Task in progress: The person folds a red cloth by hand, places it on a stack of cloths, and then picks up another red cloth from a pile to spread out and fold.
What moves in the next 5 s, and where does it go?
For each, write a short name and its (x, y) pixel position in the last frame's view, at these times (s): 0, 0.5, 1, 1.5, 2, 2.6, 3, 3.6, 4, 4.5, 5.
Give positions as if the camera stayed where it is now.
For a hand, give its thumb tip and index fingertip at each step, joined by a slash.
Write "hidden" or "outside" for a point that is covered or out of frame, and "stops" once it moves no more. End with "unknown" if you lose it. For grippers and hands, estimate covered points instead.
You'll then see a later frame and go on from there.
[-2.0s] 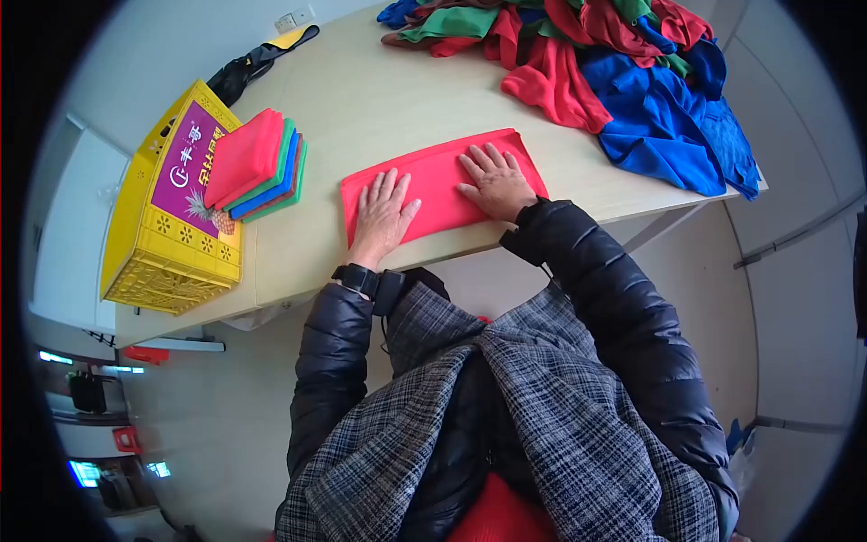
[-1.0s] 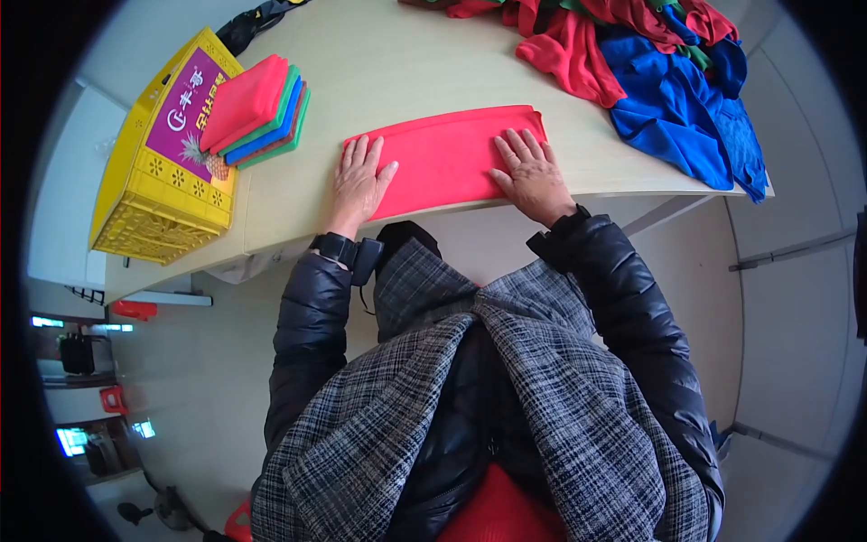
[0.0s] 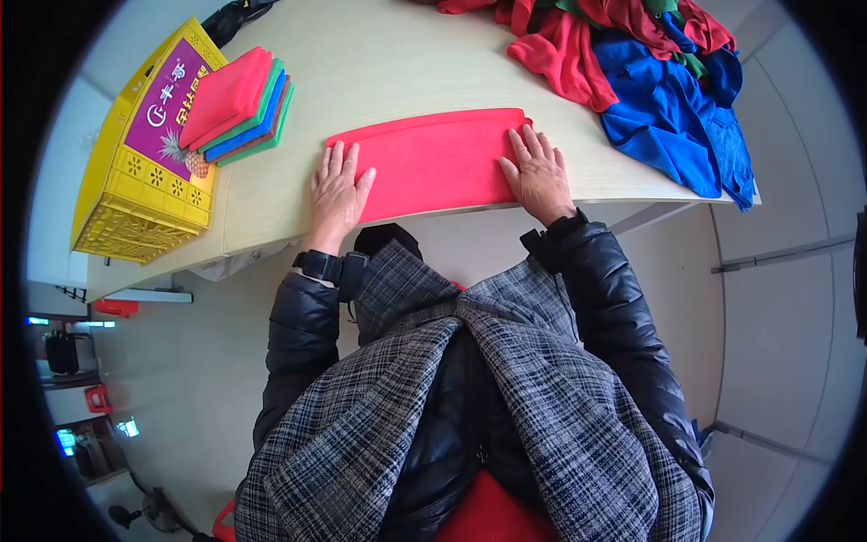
left hand: (372, 172)/(352, 142) (405, 166)/(392, 136) (381, 162)/(362, 131) (390, 176)/(373, 148) (377, 174)/(358, 147) (402, 163)/(388, 133) (359, 159)/(340, 135) (384, 150)/(372, 124) (348, 161)/(328, 143) (354, 170)/(333, 173) (331, 154)/(337, 146)
right hand: (501, 160)/(516, 129) (481, 156)/(494, 122) (457, 155)/(470, 117) (461, 165)/(467, 134) (517, 152)/(527, 123) (463, 148)/(474, 117) (504, 141)/(520, 113) (456, 137)/(464, 107) (531, 138)/(548, 115) (408, 214)/(431, 150) (412, 221)/(431, 157)

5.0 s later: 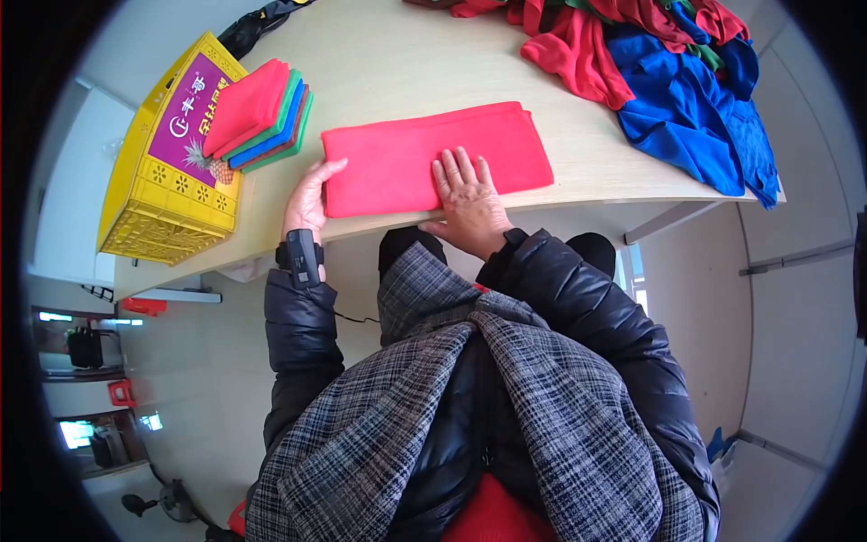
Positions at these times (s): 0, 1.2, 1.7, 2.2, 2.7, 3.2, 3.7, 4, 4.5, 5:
folded red cloth: (436, 159) (481, 144) (480, 148) (479, 145) (471, 149) stops
left hand: (342, 160)/(349, 152) (524, 131)/(505, 139) (451, 165)/(445, 137) (459, 173)/(450, 137) (460, 175)/(447, 137) (460, 170)/(448, 138) (458, 136)/(447, 110) (461, 148)/(446, 116) (456, 176)/(446, 143) (455, 203)/(445, 161)
right hand: (423, 223)/(440, 160) (441, 257)/(447, 213) (442, 251)/(446, 200) (442, 224)/(444, 187) (481, 147)/(495, 118) (459, 140)/(467, 109) unknown

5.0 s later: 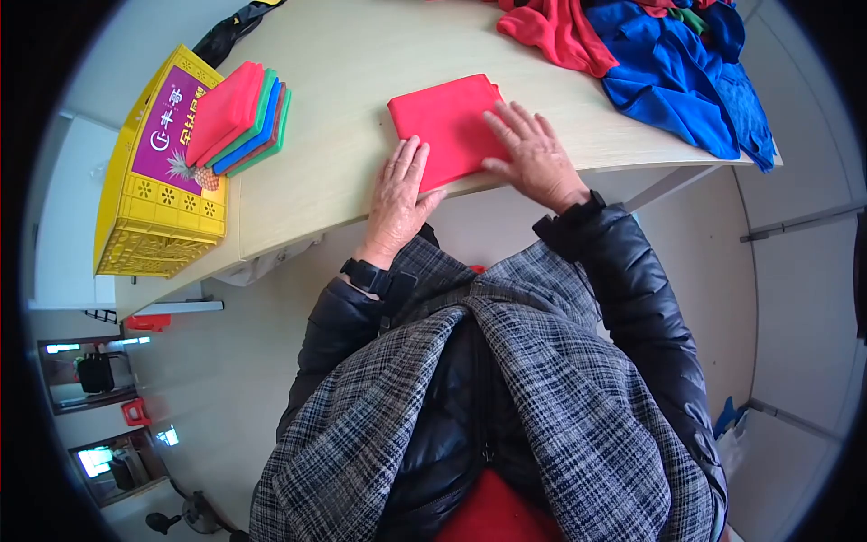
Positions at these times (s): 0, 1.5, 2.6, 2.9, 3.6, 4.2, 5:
left hand: (439, 183)/(424, 141) (431, 181)/(428, 151) (435, 123)/(424, 96) (459, 147)/(447, 114) (412, 119)/(401, 98) (449, 124)/(429, 97) (442, 129)/(417, 102)
right hand: (493, 154)/(489, 113) (506, 132)/(493, 106) (456, 121)/(460, 88) (460, 124)/(461, 92) (476, 146)/(484, 124) (446, 128)/(451, 97) (450, 131)/(464, 96)

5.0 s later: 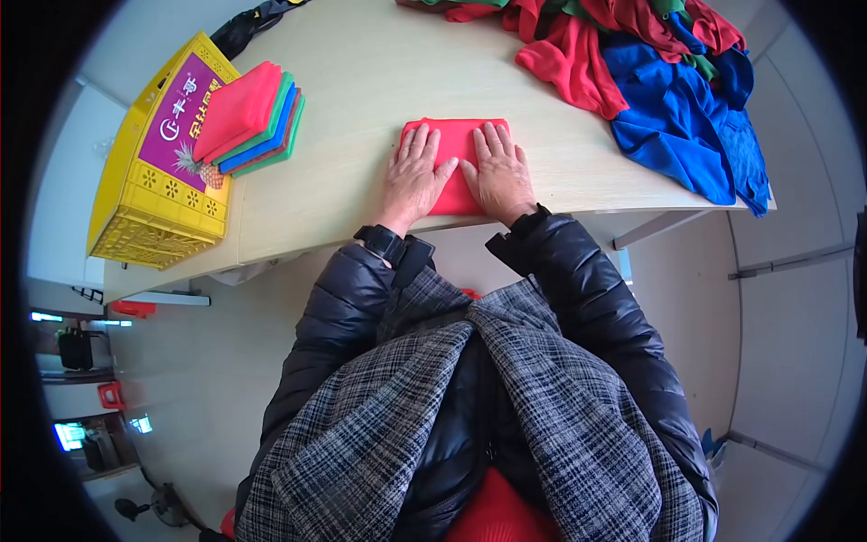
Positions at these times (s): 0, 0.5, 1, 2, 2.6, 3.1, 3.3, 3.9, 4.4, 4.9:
left hand: (455, 161)/(432, 130) (458, 168)/(440, 136) (459, 167)/(438, 133) (464, 190)/(436, 149) (463, 190)/(437, 149) unknown
right hand: (462, 163)/(479, 129) (452, 170)/(458, 134) (454, 172)/(455, 138) (450, 184)/(455, 147) (453, 180)/(454, 146) (452, 166)/(458, 131) (448, 165)/(453, 129) (447, 165)/(452, 127) (457, 159)/(477, 124) unknown

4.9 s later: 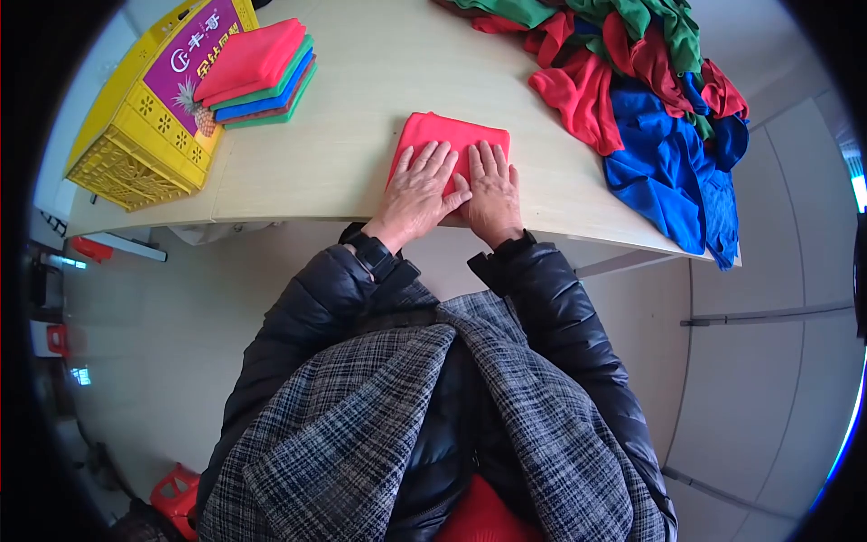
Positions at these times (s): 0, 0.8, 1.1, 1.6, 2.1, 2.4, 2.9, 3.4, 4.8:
left hand: (467, 196)/(451, 151) (427, 165)/(422, 133) (430, 169)/(423, 133) (433, 169)/(423, 133) (433, 171)/(423, 135) (431, 163)/(419, 131) (432, 150)/(417, 120) (442, 179)/(435, 141) (414, 156)/(406, 131)

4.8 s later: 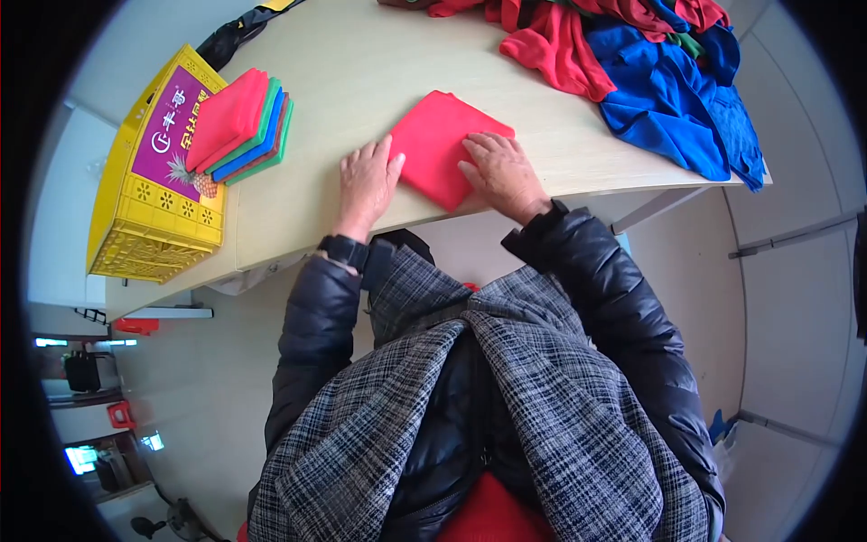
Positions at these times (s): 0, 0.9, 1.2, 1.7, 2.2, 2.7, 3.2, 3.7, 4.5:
folded red cloth: (444, 148) (457, 147) (458, 148) (458, 150) (455, 149) (436, 164) (334, 236) (190, 93) (219, 116)
left hand: (401, 158)/(387, 137) (464, 152)/(449, 120) (462, 142)/(445, 112) (455, 136)/(432, 109) (465, 151)/(445, 120) (428, 252)/(428, 233) (306, 242)/(310, 226) (157, 114)/(165, 104) (172, 158)/(175, 156)
right hand: (465, 164)/(469, 139) (463, 155)/(468, 120) (460, 148)/(467, 114) unknown

